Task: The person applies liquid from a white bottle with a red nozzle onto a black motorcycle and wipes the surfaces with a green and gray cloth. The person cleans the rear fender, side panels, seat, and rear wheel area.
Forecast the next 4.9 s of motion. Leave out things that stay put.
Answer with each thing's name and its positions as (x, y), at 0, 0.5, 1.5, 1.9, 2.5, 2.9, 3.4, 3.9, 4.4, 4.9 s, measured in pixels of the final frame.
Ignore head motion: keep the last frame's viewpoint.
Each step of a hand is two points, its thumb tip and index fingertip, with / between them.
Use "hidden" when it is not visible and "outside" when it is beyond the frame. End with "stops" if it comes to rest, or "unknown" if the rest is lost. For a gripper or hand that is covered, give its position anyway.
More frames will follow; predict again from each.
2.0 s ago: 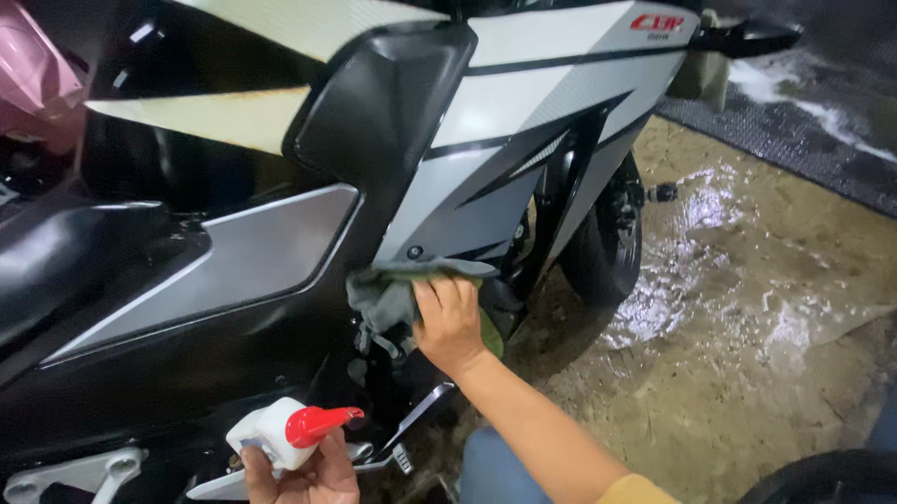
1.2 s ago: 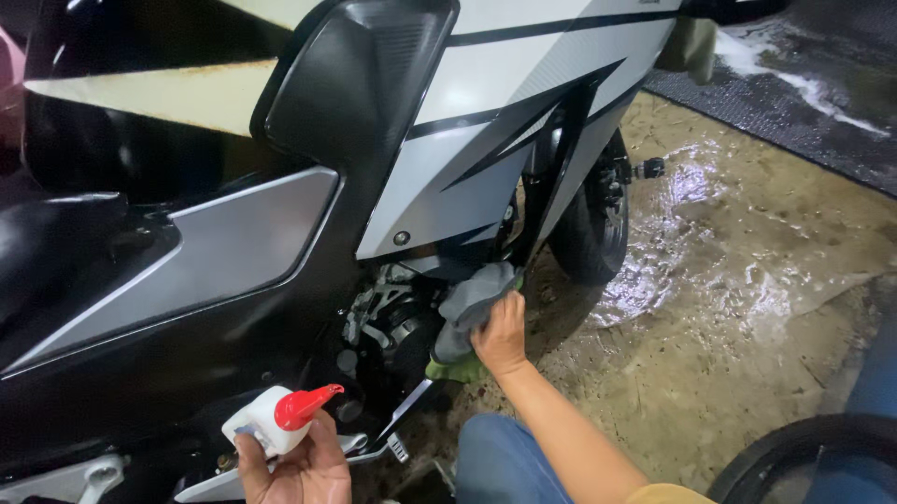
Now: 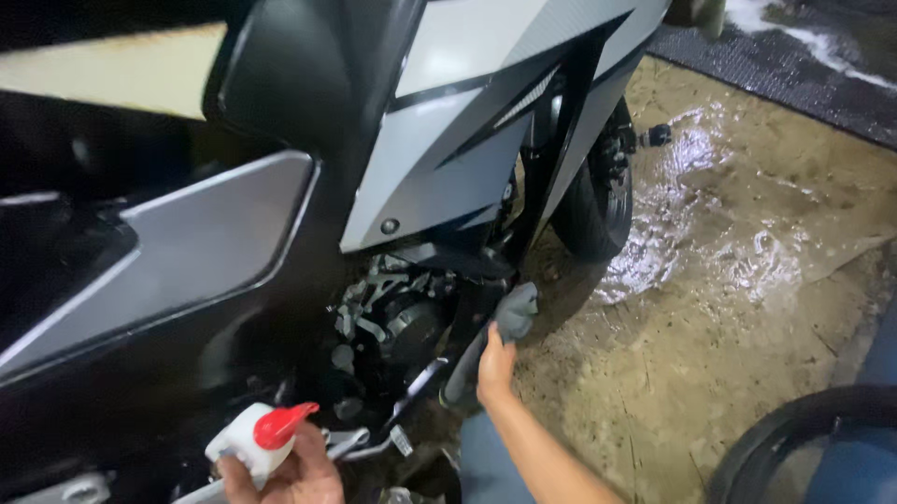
white bottle with red nozzle: (259, 438) (338, 419) (280, 419) (245, 452) (238, 455) (243, 449) (287, 421) (317, 390) (322, 386) (321, 398)
green and gray cloth: (498, 330) (514, 301) (456, 350) (443, 315) (400, 321) (409, 302) (402, 312) (417, 312) (430, 362) (415, 359)
left hand: (220, 463)/(248, 429) (296, 436)/(318, 408) (242, 443)/(268, 411) (202, 484)/(234, 444) (191, 485)/(225, 445) (201, 483)/(228, 441) (247, 446)/(273, 414) (279, 414)/(303, 388) (284, 405)/(306, 381) (303, 408)/(300, 395)
right hand: (508, 281)/(500, 278) (502, 277)/(505, 273) (444, 339)/(422, 364) (429, 322)/(440, 289) (372, 347)/(379, 292) (388, 329)/(407, 309) (395, 331)/(395, 296) (398, 307)/(419, 299) (444, 339)/(417, 340) (420, 346)/(406, 333)

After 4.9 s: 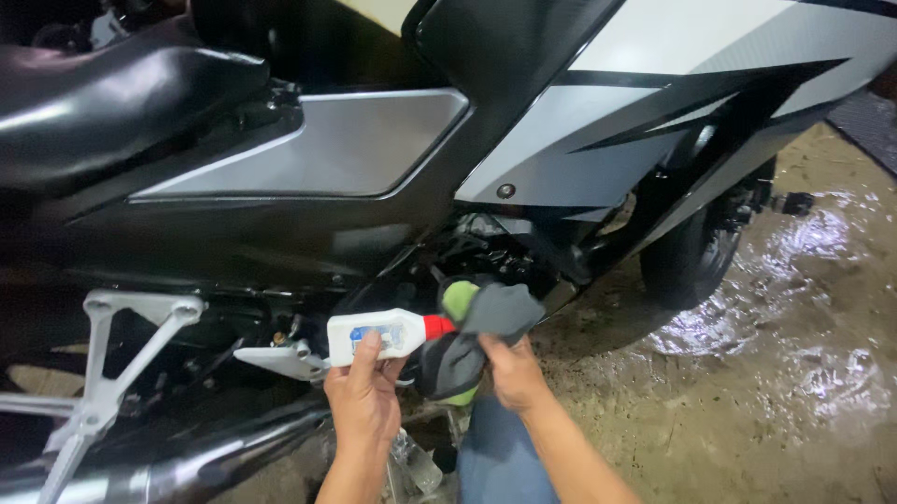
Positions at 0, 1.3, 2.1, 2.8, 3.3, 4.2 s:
white bottle with red nozzle: (387, 335) (314, 351) (320, 347) (327, 348) (350, 337) (369, 332)
green and gray cloth: (476, 336) (459, 285) (504, 255) (486, 308) (494, 325) (536, 283)
left hand: (371, 337)/(369, 324) (279, 369)/(303, 345) (283, 354)/(312, 337) (289, 354)/(322, 334) (316, 340)/(345, 325) (337, 336)/(363, 320)
right hand: (486, 326)/(477, 308) (446, 306)/(435, 272) (470, 273)/(485, 246) (465, 313)/(496, 263) (463, 326)/(501, 280) (482, 280)/(513, 261)

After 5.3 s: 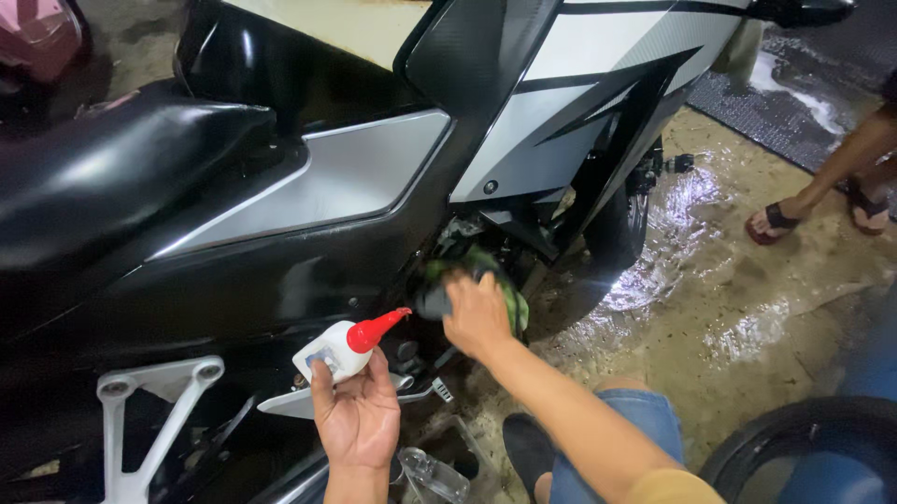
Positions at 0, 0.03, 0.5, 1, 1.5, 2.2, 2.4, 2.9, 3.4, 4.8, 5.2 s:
white bottle with red nozzle: (343, 347) (344, 346) (357, 343) (369, 361) (351, 375) (335, 370) (326, 373) (329, 359) (295, 361) (217, 394) (184, 429)
green and gray cloth: (474, 288) (474, 291) (473, 284) (457, 323) (457, 342) (443, 350) (452, 336) (524, 305) (414, 299) (303, 212) (290, 225)
left hand: (313, 360)/(335, 338) (314, 359)/(337, 337) (327, 358)/(346, 334) (338, 373)/(357, 354) (318, 389)/(334, 367) (303, 386)/(324, 363) (294, 390)/(313, 368) (300, 373)/(324, 350) (262, 379)/(288, 352) (176, 428)/(208, 381) (135, 465)/(175, 412)
right hand: (453, 295)/(456, 267) (454, 295)/(457, 272) (459, 287)/(472, 285) (459, 288)/(459, 294) (480, 301)/(441, 305) (468, 301)/(427, 306) (481, 297)/(441, 302) (569, 283)/(535, 267) (376, 344)/(364, 294) (293, 248)/(259, 188) (230, 266)/(199, 215)

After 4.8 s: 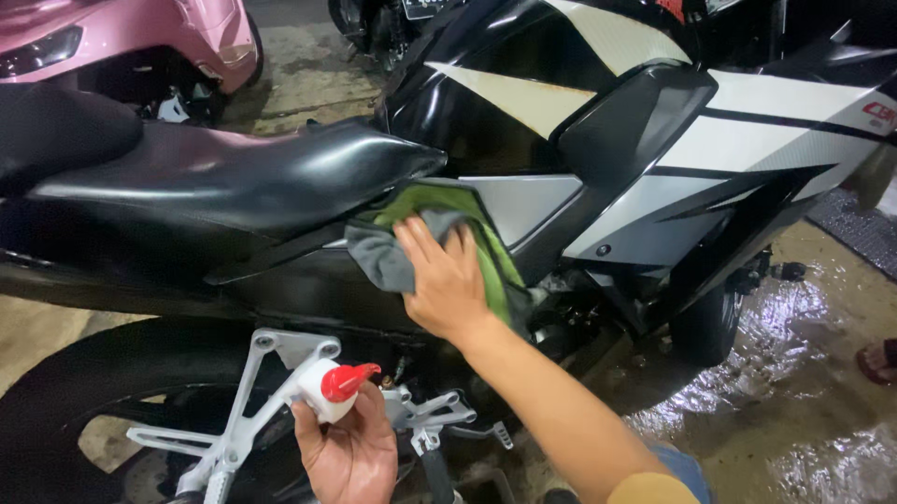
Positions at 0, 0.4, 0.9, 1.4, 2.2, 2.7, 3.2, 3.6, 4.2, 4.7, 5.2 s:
white bottle with red nozzle: (329, 388) (295, 410) (274, 414) (285, 399) (270, 420) (265, 415) (193, 441) (146, 479) outside (74, 499) (97, 491)
green and gray cloth: (437, 249) (424, 258) (383, 267) (364, 268) (329, 286) (316, 289) (325, 289) (320, 308) (264, 390) (267, 455) (364, 411)
left hand: (294, 408)/(324, 375) (254, 430)/(290, 393) (231, 443)/(262, 402) (247, 423)/(285, 382) (228, 448)/(263, 404) (226, 443)/(258, 402) (153, 478)/(189, 427) outside/(128, 473) outside outside/(68, 487) outside/(85, 484)
right hand: (419, 277)/(409, 222) (367, 280)/(359, 234) (336, 289)/(319, 251) (345, 284)/(331, 237) (293, 307)/(254, 254) (295, 324)/(258, 276) (323, 313)/(292, 290) (306, 341)/(277, 317) (251, 445)/(190, 407) (290, 464)/(253, 448) (393, 426)/(364, 372)

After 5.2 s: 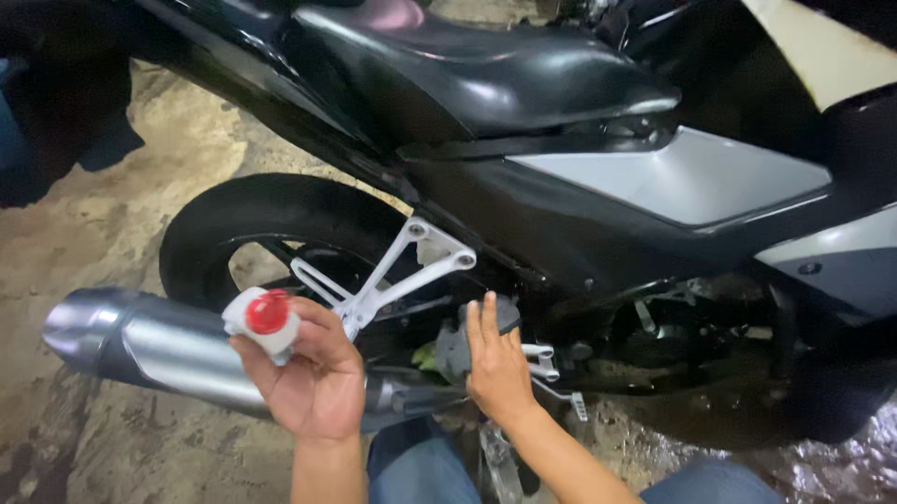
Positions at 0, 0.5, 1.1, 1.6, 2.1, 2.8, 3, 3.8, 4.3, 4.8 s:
white bottle with red nozzle: (265, 319) (439, 297) (486, 263) (519, 248) (270, 210) outside outside outside outside outside
green and gray cloth: (467, 343) (602, 366) (603, 258) (607, 185) (492, 205) (79, 224) (19, 155) outside outside hidden
left hand: (232, 347)/(258, 310) (407, 305)/(443, 287) (448, 267)/(477, 248) (481, 233)/(514, 218) (175, 206)/(258, 191) outside outside outside outside outside
right hand: (486, 368)/(479, 308) (656, 325)/(595, 292) (577, 222)/(534, 216) (567, 164)/(521, 161) (473, 131)/(413, 145) (41, 294)/(132, 189) outside/(66, 172) outside outside unknown

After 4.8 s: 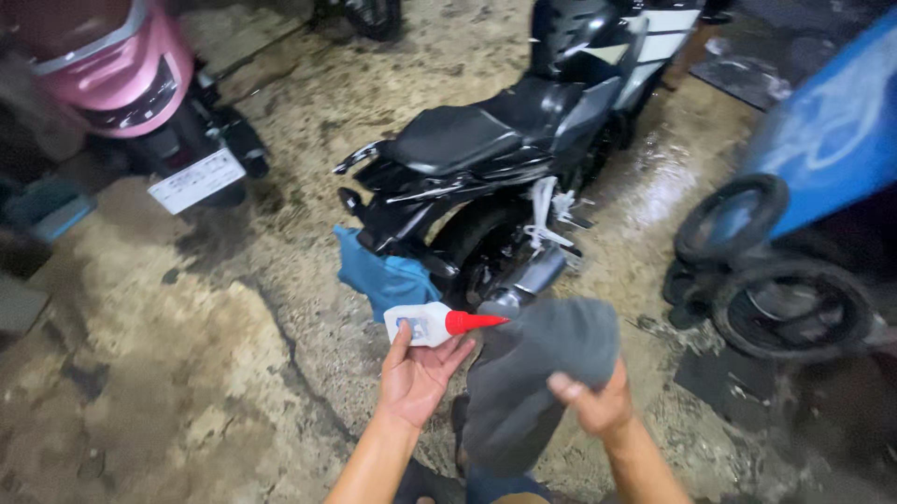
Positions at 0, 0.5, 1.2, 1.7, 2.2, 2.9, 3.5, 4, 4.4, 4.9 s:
white bottle with red nozzle: (429, 323) (479, 331) (456, 369) (428, 324) (412, 280) (413, 277) (418, 276) stops
green and gray cloth: (535, 375) (542, 359) (490, 391) (471, 314) (461, 283) (470, 270) (469, 267) (469, 270) (471, 271) (463, 293)
left hand: (402, 323)/(431, 313) (463, 331)/(459, 314) (439, 365)/(448, 360) (409, 322)/(416, 314) (397, 284)/(402, 271) (401, 280)/(401, 269) (403, 277)/(403, 266) (406, 278)/(407, 267) stops
right hand: (560, 373)/(553, 338) (541, 329)/(536, 319) (494, 362)/(484, 363) (461, 318)/(463, 304) (454, 282)/(456, 265) (462, 270)/(467, 254) (451, 267)/(453, 268) (454, 272)/(460, 266) (456, 261)/(464, 251) (458, 291)/(455, 280)

